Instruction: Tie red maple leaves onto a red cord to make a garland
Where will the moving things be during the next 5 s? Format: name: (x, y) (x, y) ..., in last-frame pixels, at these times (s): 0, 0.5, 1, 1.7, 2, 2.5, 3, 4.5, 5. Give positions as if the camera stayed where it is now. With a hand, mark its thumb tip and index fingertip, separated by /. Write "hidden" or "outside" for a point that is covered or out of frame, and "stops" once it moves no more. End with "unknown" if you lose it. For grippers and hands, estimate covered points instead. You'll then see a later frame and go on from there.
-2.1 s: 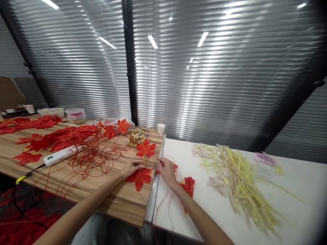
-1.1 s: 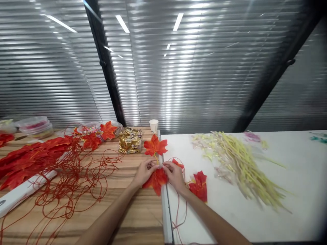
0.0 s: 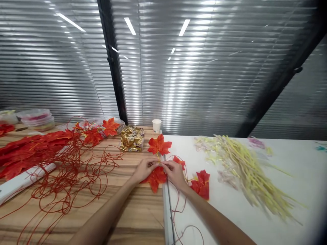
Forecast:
left hand: (159, 165)/(162, 162) (161, 165)/(164, 164) (161, 166)/(163, 164) (161, 165)/(162, 167) (161, 165)/(162, 168) (161, 165)/(161, 168) (161, 166)/(161, 169) stops

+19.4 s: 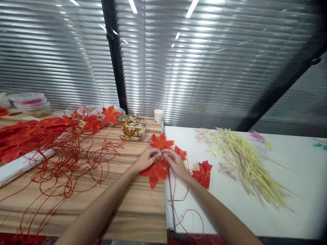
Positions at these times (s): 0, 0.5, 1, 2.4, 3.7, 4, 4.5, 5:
red maple leaf sprig: (158, 158) (160, 157) (159, 157) (157, 156) (191, 134) (197, 134) (191, 139) (163, 146)
red cord garland with maple leaves: (191, 171) (192, 172) (193, 173) (193, 173) (210, 164) (215, 165) (221, 168) (201, 176)
right hand: (165, 155)/(162, 153) (163, 159)/(160, 154) (164, 159)/(163, 158) (171, 151)/(172, 151) (199, 138)/(200, 138) (204, 138)/(206, 138) (199, 141)/(198, 140) (165, 165)/(162, 159)

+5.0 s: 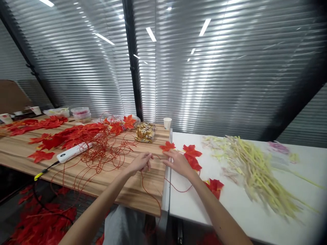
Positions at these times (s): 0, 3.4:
red cord garland with maple leaves: (194, 170) (192, 162)
left hand: (153, 153)/(153, 159) (133, 125)/(137, 125)

